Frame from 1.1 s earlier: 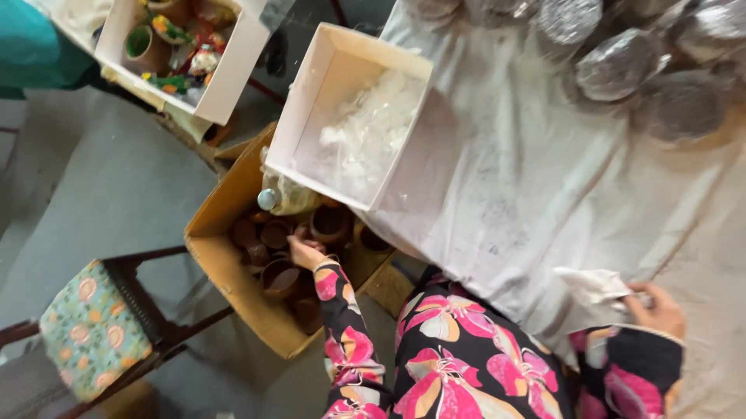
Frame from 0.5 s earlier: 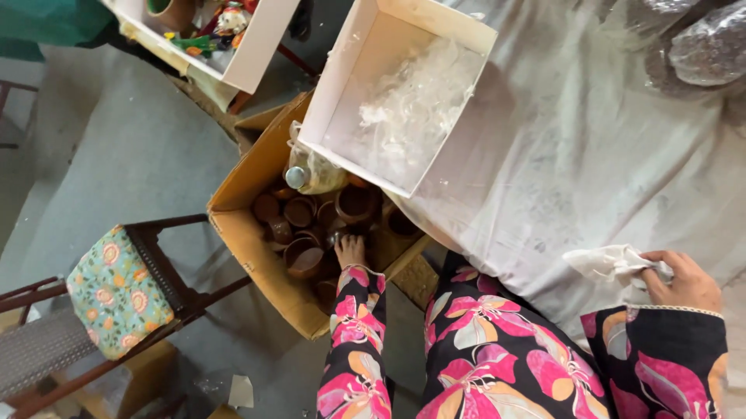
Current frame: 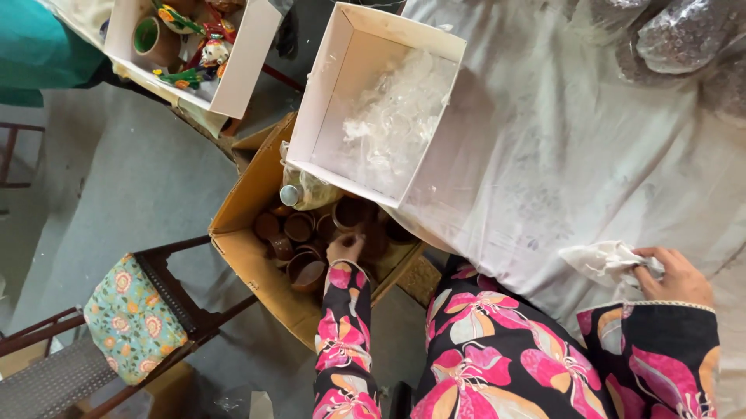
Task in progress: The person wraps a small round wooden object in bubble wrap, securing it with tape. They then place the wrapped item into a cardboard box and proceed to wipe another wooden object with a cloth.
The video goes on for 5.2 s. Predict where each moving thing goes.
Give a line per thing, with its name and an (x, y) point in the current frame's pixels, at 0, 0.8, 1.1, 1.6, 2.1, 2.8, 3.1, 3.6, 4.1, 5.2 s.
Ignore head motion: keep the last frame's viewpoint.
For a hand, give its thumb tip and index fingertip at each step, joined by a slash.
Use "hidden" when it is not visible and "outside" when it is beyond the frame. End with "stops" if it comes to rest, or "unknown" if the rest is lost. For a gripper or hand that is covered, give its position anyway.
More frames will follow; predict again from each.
white wiping cloth: (606, 263) (680, 309) (733, 371) (699, 367) (675, 364) outside (722, 366) outside outside outside
small brown wooden bowl: (350, 241) (632, 279) (650, 311) outside outside outside outside outside outside outside
left hand: (363, 234)/(353, 230) (592, 243)/(619, 251) (612, 262)/(634, 279) outside outside outside outside outside outside outside
right hand: (635, 266)/(639, 255) (608, 318)/(694, 273) (656, 350)/outside outside outside/(699, 338) outside outside outside outside outside

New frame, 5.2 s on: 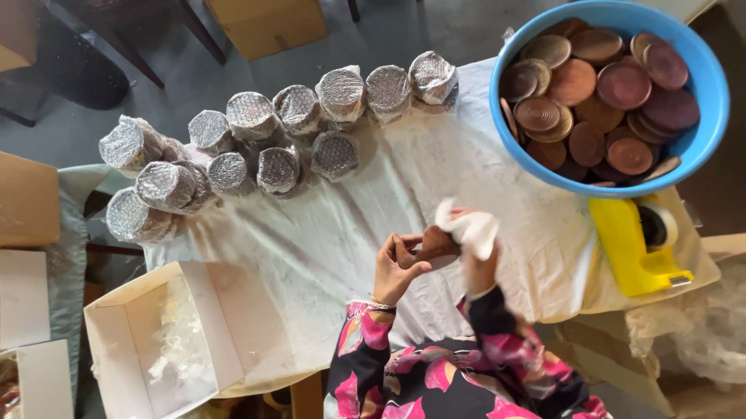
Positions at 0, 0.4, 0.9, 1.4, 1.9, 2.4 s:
white wiping cloth: (470, 228) (424, 239) (414, 239) (405, 249) (451, 230) (415, 238)
small brown wooden bowl: (434, 248) (412, 251) (431, 228) (446, 243) (414, 243) (416, 228)
left hand: (432, 262)/(414, 247) (439, 255)/(409, 249) (392, 234)/(402, 242) (399, 234)/(413, 233) (379, 230)/(400, 224) (384, 228)/(413, 215)
right hand: (467, 230)/(459, 218) (433, 245)/(426, 229) (413, 255)/(406, 238) (402, 272)/(390, 253) (464, 246)/(465, 231) (422, 256)/(411, 231)

